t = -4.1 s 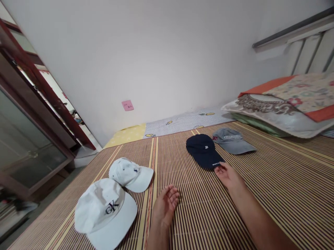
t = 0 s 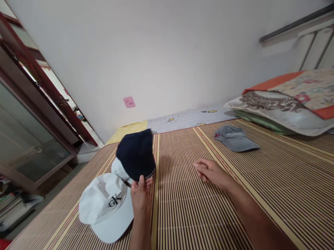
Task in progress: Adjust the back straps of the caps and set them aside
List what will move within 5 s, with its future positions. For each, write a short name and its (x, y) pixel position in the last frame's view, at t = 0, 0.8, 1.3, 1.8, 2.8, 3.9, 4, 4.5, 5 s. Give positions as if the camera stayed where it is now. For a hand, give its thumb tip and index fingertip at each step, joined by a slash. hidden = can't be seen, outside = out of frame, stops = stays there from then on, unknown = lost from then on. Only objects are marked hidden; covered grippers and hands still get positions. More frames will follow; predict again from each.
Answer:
navy blue baseball cap: (137, 154) (128, 165) stops
gray baseball cap: (235, 138) (235, 138) (235, 138) (234, 148) (186, 178) (197, 204) stops
left hand: (142, 176)/(142, 176) (167, 181)/(169, 179) (168, 181)/(170, 180) (170, 182)/(172, 182) (176, 182)/(167, 166) (182, 185)/(180, 178) (183, 185)/(180, 181) (184, 185)/(188, 182) (181, 185)/(181, 184)
right hand: (192, 165)/(193, 168) (245, 149)/(243, 148) (246, 147)/(242, 148) (241, 154)/(249, 161) (195, 167)/(193, 166) (187, 184)/(180, 179) (183, 182)/(179, 183) (185, 167)/(186, 174) (187, 184)/(180, 181)

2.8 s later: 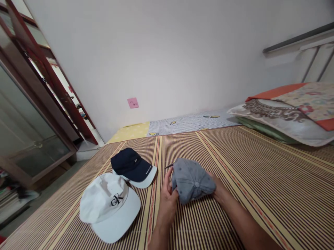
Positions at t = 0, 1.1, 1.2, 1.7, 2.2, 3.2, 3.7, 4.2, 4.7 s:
gray baseball cap: (192, 181) (203, 207) (204, 209) (203, 209) (205, 209) (206, 213) (206, 212) (205, 211) (206, 214)
left hand: (181, 184)/(171, 168) (188, 187)/(185, 180) (188, 187)/(185, 183) (190, 186)/(193, 184) (186, 186)/(186, 186) (187, 188)/(185, 191) (186, 186)/(185, 191) (187, 186)/(183, 190) (192, 191)/(188, 188)
right hand: (199, 171)/(196, 169) (192, 186)/(185, 181) (188, 184)/(184, 185) (191, 169)/(192, 176) (192, 186)/(185, 183) (196, 191)/(190, 188) (196, 191)/(188, 189) (196, 189)/(189, 188) (198, 190)/(193, 188)

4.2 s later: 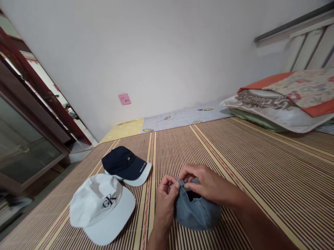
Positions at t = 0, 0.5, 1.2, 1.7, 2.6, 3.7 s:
gray baseball cap: (197, 207) (199, 210) (199, 210) (198, 207) (198, 210) (193, 201)
left hand: (180, 182)/(176, 186) (185, 187)/(181, 184) (179, 183)/(178, 178) (179, 184)/(177, 179) (181, 185)/(180, 180) (166, 176)/(164, 177)
right hand: (189, 185)/(181, 184) (191, 185)/(185, 184) (187, 181)/(185, 184) (182, 180)/(183, 179) (186, 179)/(185, 180) (190, 171)/(196, 177)

